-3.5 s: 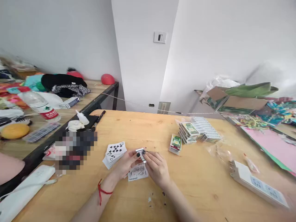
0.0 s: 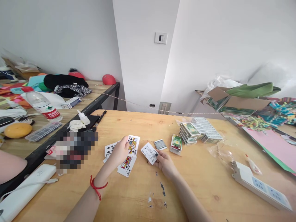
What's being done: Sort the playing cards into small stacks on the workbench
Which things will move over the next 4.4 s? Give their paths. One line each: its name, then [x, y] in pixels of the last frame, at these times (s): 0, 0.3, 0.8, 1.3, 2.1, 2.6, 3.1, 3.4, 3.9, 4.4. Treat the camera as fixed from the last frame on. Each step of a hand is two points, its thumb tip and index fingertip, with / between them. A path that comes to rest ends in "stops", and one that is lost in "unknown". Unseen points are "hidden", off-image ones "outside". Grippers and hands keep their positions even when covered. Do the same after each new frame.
joker playing card: [150, 153] [151, 157] [151, 156] [150, 158] [150, 157] [150, 159] [150, 159] [150, 159] [150, 160] [150, 162]
queen of spades playing card: [132, 146] [145, 156] [149, 152] [150, 155] [149, 154] [150, 156] [150, 156] [150, 156] [150, 158] [148, 161]
left hand: [128, 143]/[132, 143] [147, 153]/[147, 146] [145, 151]/[145, 148] [146, 152]/[148, 150] [147, 153]/[149, 150] [147, 154]/[149, 151] [148, 153]/[149, 150] [147, 154]/[149, 151] [146, 155]/[147, 148] [143, 156]/[145, 155]

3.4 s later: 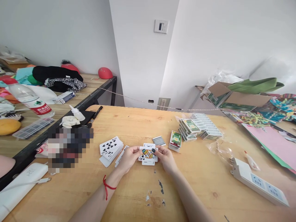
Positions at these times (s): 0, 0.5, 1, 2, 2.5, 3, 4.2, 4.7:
queen of spades playing card: [148, 154] [148, 156] [147, 159] stops
left hand: [145, 152]/[147, 148] [144, 153]/[145, 146] [141, 154]/[143, 152] [142, 158]/[145, 153] [142, 158]/[144, 152] [141, 157]/[143, 150] [148, 168]/[155, 165] [151, 171]/[156, 163]
right hand: [155, 150]/[152, 147] [153, 151]/[151, 148] [153, 154]/[151, 148] [154, 155]/[151, 153] [154, 156]/[152, 155] [154, 155]/[152, 151] stops

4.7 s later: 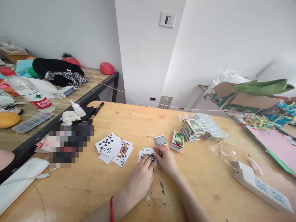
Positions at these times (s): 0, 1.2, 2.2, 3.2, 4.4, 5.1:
joker playing card: [148, 155] [147, 156] hidden [149, 163] stops
left hand: [152, 171]/[157, 163] [153, 172]/[157, 165] [151, 171]/[156, 167] [144, 161]/[150, 155] stops
right hand: [155, 154]/[153, 150] [152, 149]/[148, 149] [150, 159]/[148, 162] [157, 163]/[147, 156] [156, 166]/[148, 155] [155, 162]/[150, 157]

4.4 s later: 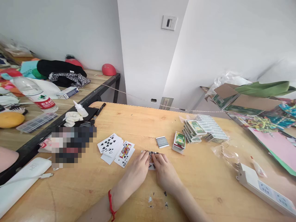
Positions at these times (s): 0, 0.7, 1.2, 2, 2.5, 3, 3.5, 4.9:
joker playing card: [152, 163] [151, 163] [152, 163] [148, 162] [147, 155] [147, 156] [145, 157] hidden
queen of spades playing card: [151, 159] [150, 159] [151, 160] [149, 160] [150, 153] [149, 155] [147, 157] [149, 152]
left hand: [146, 163]/[152, 157] [145, 163]/[151, 157] [147, 165]/[152, 157] [146, 165]/[149, 156] [146, 156]/[144, 147] [143, 156]/[143, 161] [141, 156]/[143, 160] [143, 151]/[146, 145]
right hand: [158, 167]/[150, 156] [156, 163]/[152, 158] [161, 155]/[157, 154] [153, 151]/[152, 150] [154, 151]/[153, 152] [152, 157]/[156, 159] [152, 161]/[155, 166] [153, 155]/[151, 155]

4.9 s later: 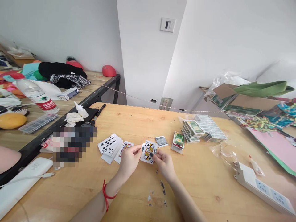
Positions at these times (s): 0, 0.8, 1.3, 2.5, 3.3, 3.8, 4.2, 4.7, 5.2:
queen of spades playing card: [148, 152] [150, 145] [150, 146] [149, 149] [151, 147] [150, 149] stops
left hand: [142, 150]/[145, 145] [145, 144]/[147, 139] [144, 142]/[148, 143] [145, 144]/[144, 147] [148, 147]/[145, 155] [146, 146]/[143, 151] [147, 147]/[145, 153] [148, 146]/[148, 139] [147, 146]/[148, 139]
right hand: [152, 155]/[150, 155] [152, 147]/[149, 146] [154, 148]/[151, 147] [152, 150]/[147, 149] [154, 147]/[153, 151] [153, 148]/[153, 153] [156, 146]/[154, 148] [157, 146]/[154, 139] [156, 146]/[155, 139]

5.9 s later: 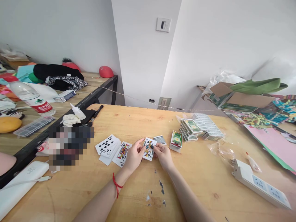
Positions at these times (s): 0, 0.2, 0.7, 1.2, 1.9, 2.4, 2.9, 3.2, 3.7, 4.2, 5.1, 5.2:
queen of spades playing card: [148, 149] [151, 146] [151, 146] [151, 147] [148, 150] [149, 153] [149, 147] [149, 143] [149, 142] [148, 143] [147, 148] [148, 149]
left hand: [146, 147]/[145, 140] [147, 149]/[146, 142] [147, 149]/[147, 142] [146, 148]/[147, 144] [141, 148]/[144, 150] [141, 153]/[145, 155] [144, 148]/[145, 149] [143, 145]/[143, 146] [144, 143]/[143, 136] [144, 148]/[147, 147] [143, 146]/[145, 145] [143, 145]/[145, 145]
right hand: [153, 146]/[152, 146] [155, 145]/[155, 146] [157, 144]/[155, 144] [156, 144]/[155, 146] [154, 151]/[151, 152] [156, 156]/[151, 158] [154, 149]/[153, 150] [153, 143]/[154, 146] [153, 142]/[154, 142] [151, 150]/[148, 149] [154, 149]/[150, 145] [154, 150]/[150, 145]

